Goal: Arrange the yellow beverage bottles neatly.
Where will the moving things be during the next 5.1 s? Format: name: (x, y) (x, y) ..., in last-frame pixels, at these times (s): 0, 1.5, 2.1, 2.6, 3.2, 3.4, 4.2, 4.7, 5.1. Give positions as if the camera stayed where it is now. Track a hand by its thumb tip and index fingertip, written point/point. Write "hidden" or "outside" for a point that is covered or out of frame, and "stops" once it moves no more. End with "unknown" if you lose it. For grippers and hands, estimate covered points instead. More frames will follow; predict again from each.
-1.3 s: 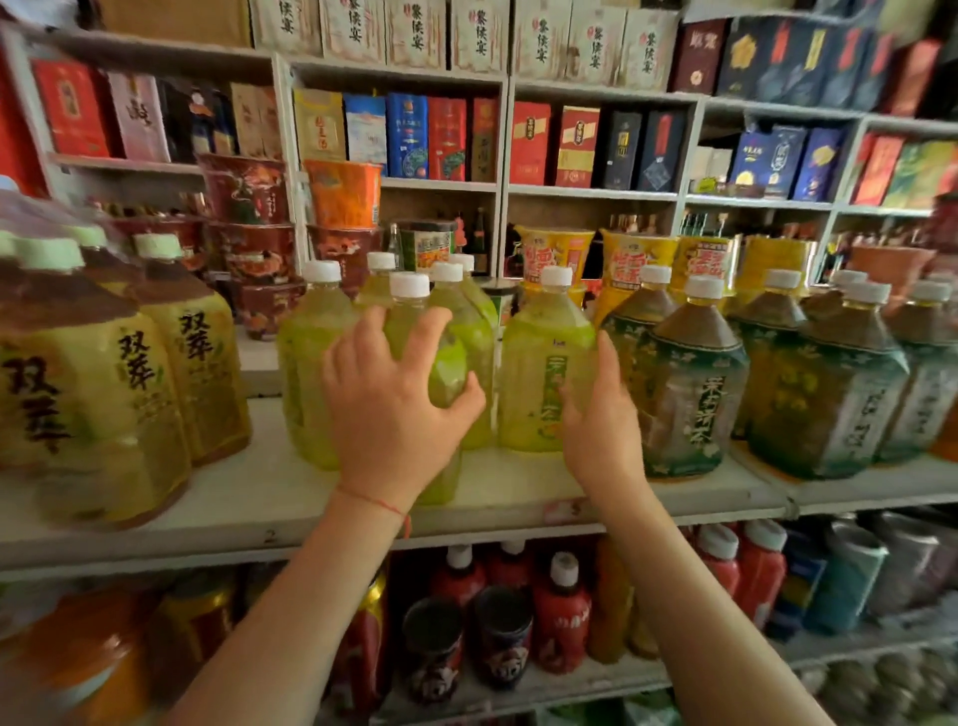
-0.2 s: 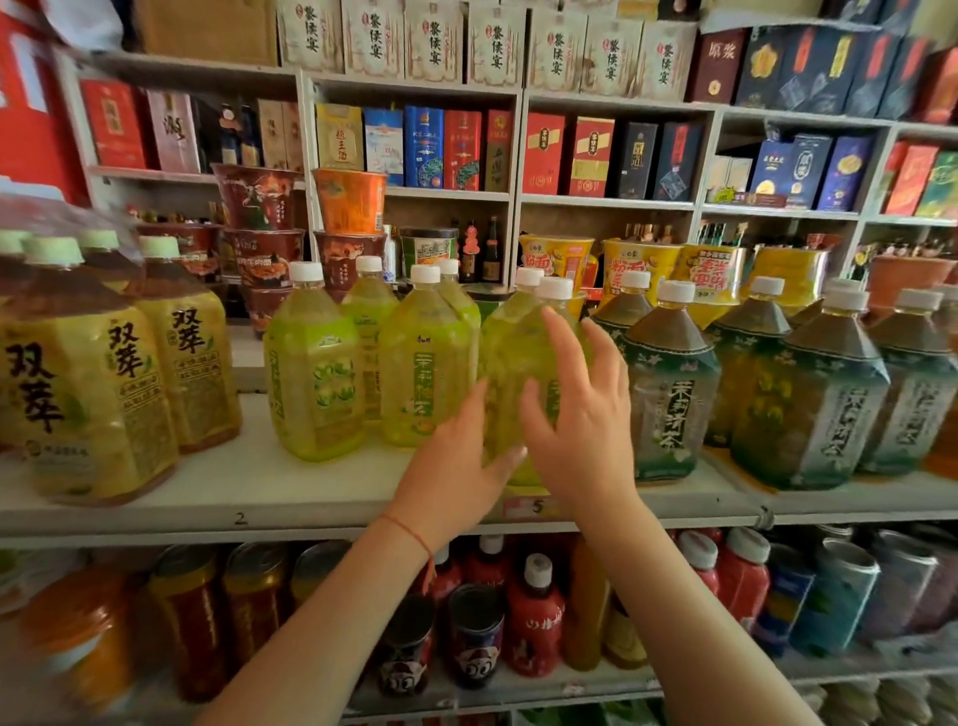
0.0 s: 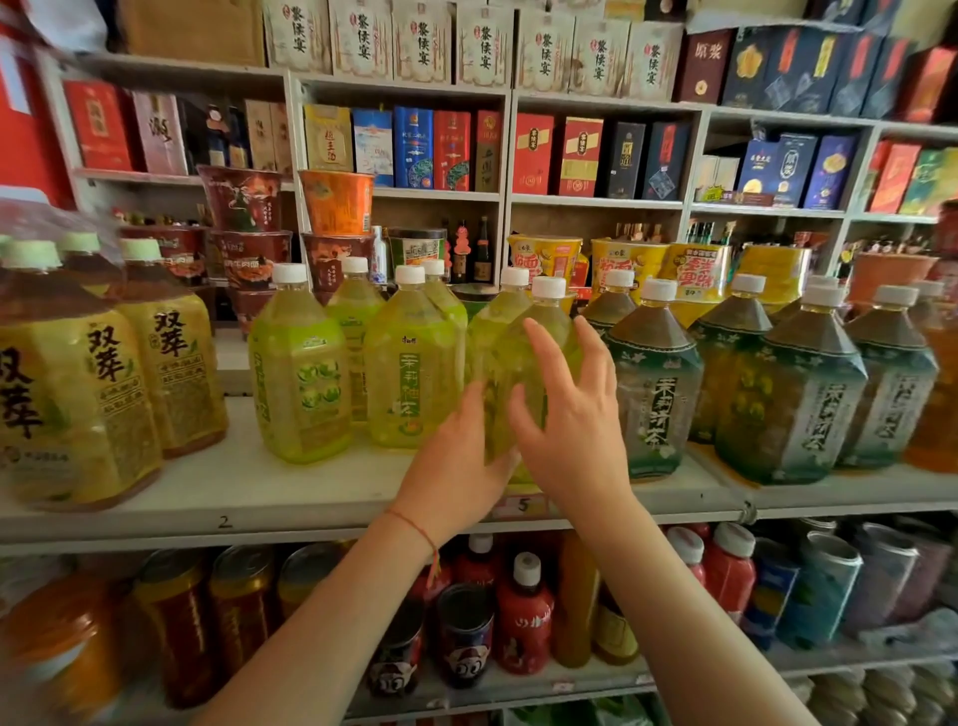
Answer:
light green tea bottle: (299, 371) (295, 380) (296, 381) (293, 381) (292, 384) (291, 388) (405, 392) (393, 397) (397, 391)
light green tea bottle: (412, 364) (412, 364) (399, 349) (378, 372) (395, 384) (396, 381) (356, 336) stops
left hand: (526, 439)/(490, 363) (330, 354)/(305, 320) (322, 351)/(299, 317) (319, 351)/(297, 314) (326, 354)/(267, 298) (317, 371)/(220, 320) (421, 406)/(338, 335) (318, 356)/(337, 350) (144, 343)/(116, 284)
right hand: (517, 385)/(528, 324) (397, 404)/(373, 373) (379, 331)/(404, 294) (367, 309)/(383, 310) (388, 284)/(406, 277) (391, 280)/(405, 278) (414, 260)/(402, 283) (365, 298)/(382, 253) (232, 353)/(278, 282)

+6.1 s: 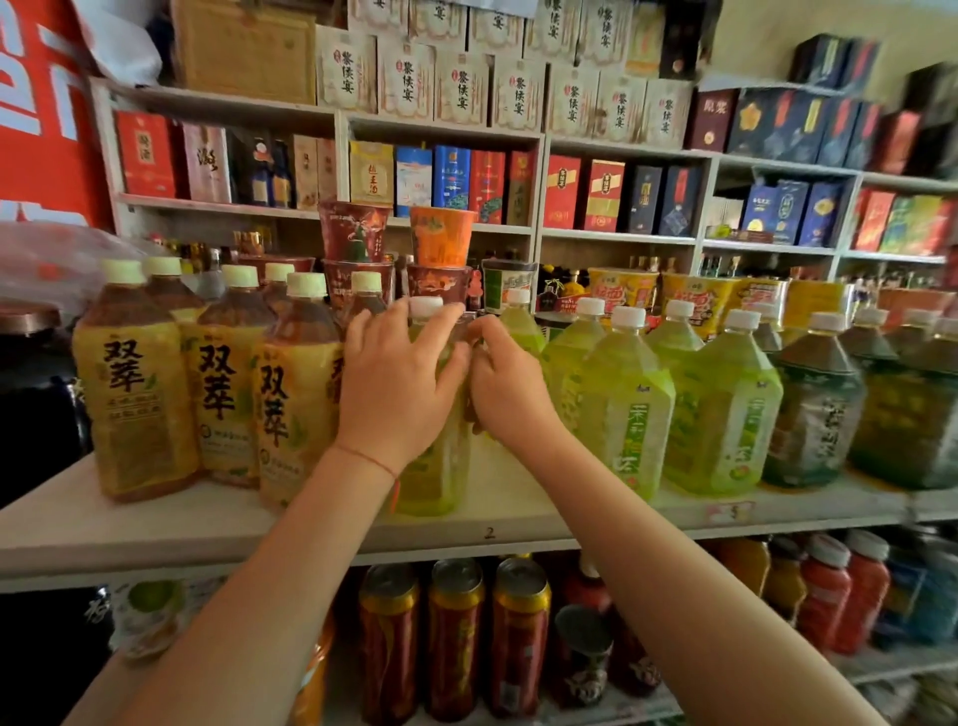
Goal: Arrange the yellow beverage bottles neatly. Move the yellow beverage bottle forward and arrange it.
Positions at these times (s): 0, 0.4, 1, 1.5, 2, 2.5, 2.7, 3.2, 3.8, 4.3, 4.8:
light green tea bottle: (431, 416) (434, 414) (428, 412) (430, 413) (427, 416) (460, 417) (471, 416) (480, 400) (489, 415) stops
light green tea bottle: (519, 332) (512, 371) (479, 371) (486, 377) (477, 382) (404, 350) stops
yellow-label tea bottle: (307, 404) (307, 404) (307, 404) (307, 404) (307, 404) (307, 404) (307, 404) (307, 404) (307, 404) (307, 404) (228, 412)
yellow-label tea bottle: (359, 322) (359, 322) (359, 322) (359, 322) (359, 322) (359, 322) (359, 322) (359, 322) (359, 322) (359, 322) (325, 379)
left hand: (457, 341)/(448, 311) (456, 350)/(450, 339) (453, 351)/(442, 336) (454, 348)/(445, 337) (467, 362)/(463, 299) (434, 380)/(414, 340) (432, 397)/(440, 377) (445, 339)/(488, 369) (450, 348)/(492, 365) (394, 349)/(313, 304) (269, 376)/(167, 292)
right hand: (479, 345)/(463, 342) (476, 341)/(499, 315) (435, 313)/(481, 294) (471, 303)/(485, 305) (461, 315)/(474, 315) (472, 397)/(484, 382) (455, 433)/(489, 387) (482, 428)/(492, 392) (499, 442)/(501, 394) (486, 414)/(519, 338) (346, 403)/(397, 349)

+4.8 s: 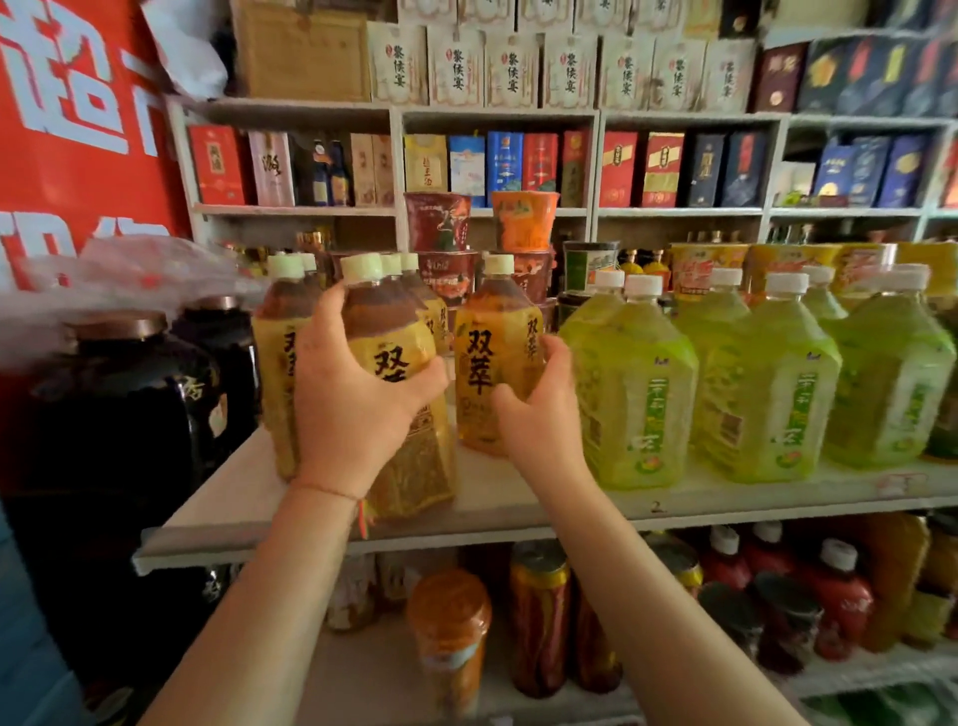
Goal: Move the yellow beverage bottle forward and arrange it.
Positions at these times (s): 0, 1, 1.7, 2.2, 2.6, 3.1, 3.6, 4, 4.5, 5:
yellow-label tea bottle: (386, 397) (397, 393) (433, 389) (484, 387) (518, 376) (525, 378) stops
yellow-label tea bottle: (498, 359) (498, 351) (495, 361) (481, 338) (470, 319) stops
yellow-label tea bottle: (284, 367) (284, 367) (284, 367) (284, 367) (284, 367) (299, 367) (247, 377) (262, 379) hidden hidden
yellow-label tea bottle: (401, 292) (401, 292) (401, 292) (401, 292) (401, 292) (380, 365) (362, 378) (323, 396) (269, 399) (266, 396)
yellow-label tea bottle: (424, 307) (424, 307) (424, 307) (424, 307) (424, 307) (424, 307) (424, 307) (424, 307) (424, 307) (406, 352)
left hand: (442, 359)/(347, 282) (447, 371)/(368, 288) (443, 386)/(392, 295) (515, 413)/(433, 334) (511, 419)/(473, 371) (360, 361)/(254, 285) (259, 370)/(204, 287) (243, 381)/(240, 311) (193, 302)/(266, 317) (298, 340)/(261, 275)
right hand: (499, 384)/(540, 330) (456, 369)/(554, 334) (501, 337)/(523, 318) (458, 313)/(510, 268) (451, 333)/(542, 282) (359, 359)/(406, 294) (314, 351)/(390, 318) (277, 371)/(328, 343) (237, 356)/(290, 338) (376, 305)/(391, 273)

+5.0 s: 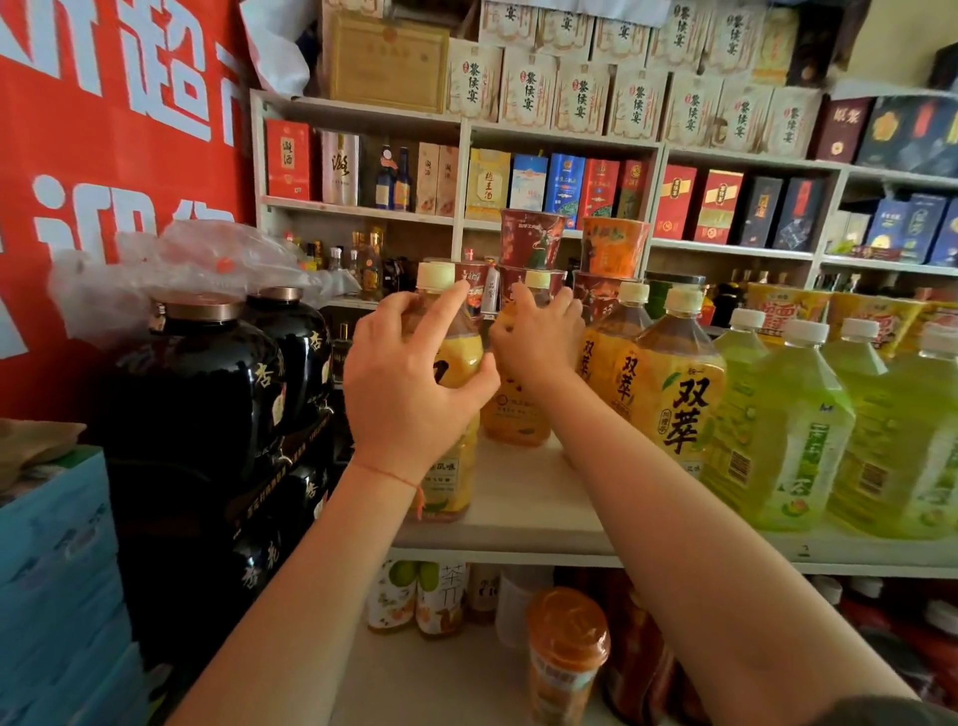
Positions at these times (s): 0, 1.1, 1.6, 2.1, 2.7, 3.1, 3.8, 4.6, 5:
yellow-label tea bottle: hidden hidden (445, 377) (432, 376) (299, 355) (264, 360) (291, 370) (372, 398) (380, 397)
yellow-label tea bottle: (437, 401) (437, 405) (545, 407) (547, 408) (527, 405) stops
yellow-label tea bottle: (447, 305) (447, 305) (447, 305) (447, 305) (432, 350) (445, 357) (422, 369) hidden hidden
yellow-label tea bottle: (524, 367) (523, 388) hidden hidden (516, 343) stops
left hand: (483, 351)/(454, 285) (462, 355)/(400, 331) (564, 371)/(496, 330) (451, 352)/(381, 323) (325, 335)/(285, 328) (291, 342)/(262, 332) (316, 364)/(320, 340) (388, 375)/(383, 349) (319, 347)/(401, 374)
right hand: (507, 319)/(519, 290) (506, 293)/(502, 298) (573, 306)/(553, 283) (566, 325)/(573, 285) (411, 339)/(441, 289) (396, 332)/(452, 293) (373, 327)/(422, 315) (450, 361)/(428, 369) (444, 363)/(432, 383)

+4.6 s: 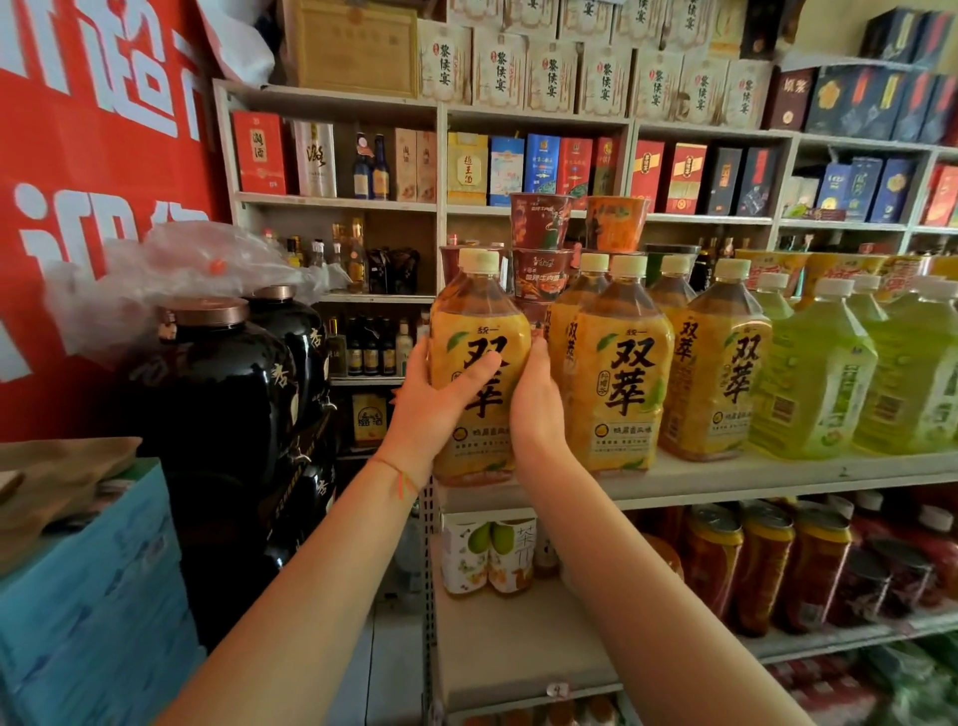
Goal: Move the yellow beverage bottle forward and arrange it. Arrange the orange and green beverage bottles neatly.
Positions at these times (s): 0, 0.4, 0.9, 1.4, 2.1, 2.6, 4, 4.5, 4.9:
yellow-label tea bottle: (479, 377) (483, 376) (508, 376) (643, 379) hidden hidden hidden hidden hidden
left hand: (505, 354)/(467, 333) (420, 335)/(489, 354) (451, 328)/(449, 325) (879, 343)/(873, 373) outside outside outside outside outside
right hand: (538, 338)/(505, 349) (533, 340)/(508, 362) (559, 353)/(537, 329) (895, 353)/(871, 355) outside outside outside outside outside

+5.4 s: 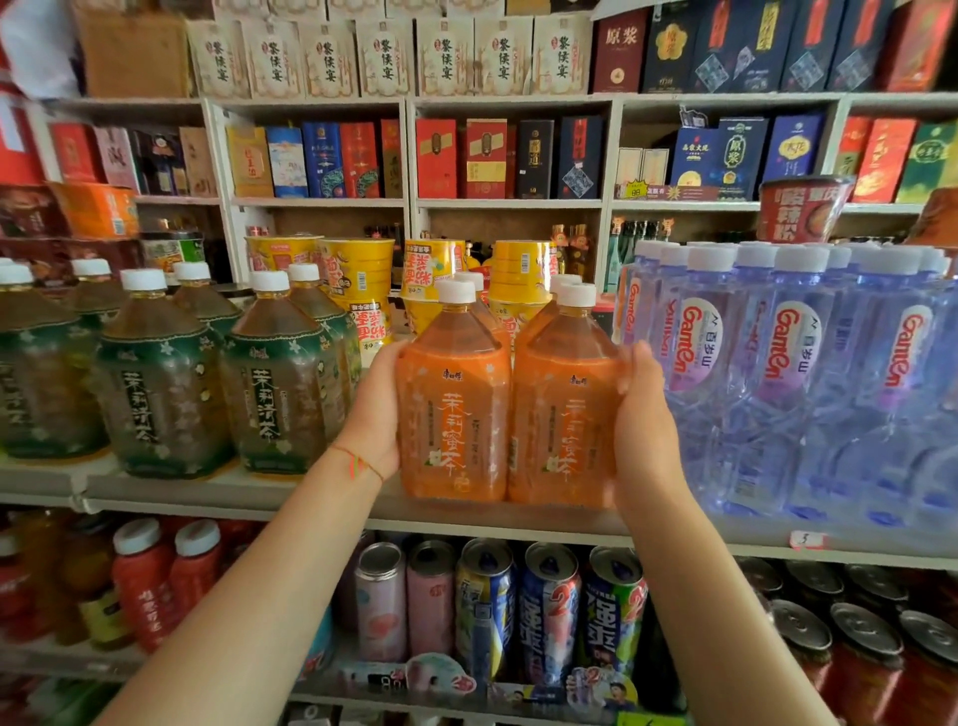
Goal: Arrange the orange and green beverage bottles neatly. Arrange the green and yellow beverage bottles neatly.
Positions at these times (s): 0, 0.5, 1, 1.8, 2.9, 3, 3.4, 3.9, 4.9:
dark green tea bottle: (281, 382) (281, 382) (298, 377) (319, 394) (335, 395) (324, 393) (306, 391) stops
dark green tea bottle: (329, 332) (329, 332) (334, 297) (398, 318) (392, 310) (384, 309) (370, 311) (379, 314) (379, 314)
orange tea bottle: (454, 400) (461, 397) (461, 397) (461, 397) (444, 397) (432, 397) (412, 397) stops
orange tea bottle: (569, 404) (568, 402) (568, 402) (568, 402) (554, 402) (541, 402) (518, 400) stops
orange tea bottle: (485, 317) (438, 331) (438, 331) (438, 331) (428, 305) (427, 302) hidden hidden (284, 310)
orange tea bottle: (545, 317) (533, 318) (533, 318) (533, 318) (525, 316) (516, 315) (491, 318) (498, 316) (498, 316)
left hand: (417, 335)/(453, 360) (232, 331)/(232, 308) (250, 328)/(297, 339) (257, 352)/(309, 360) (299, 332)/(351, 360) (287, 331)/(344, 357) (255, 328)/(316, 353) (206, 319)/(240, 301) (164, 326)/(194, 325)
right hand: (633, 337)/(589, 352) (279, 365)/(316, 309) (237, 341)/(322, 323) (323, 336)/(362, 268) (611, 348)/(546, 372) (597, 351)/(534, 372) (579, 340)/(515, 365) (530, 330)/(537, 288) (82, 367)/(137, 309)

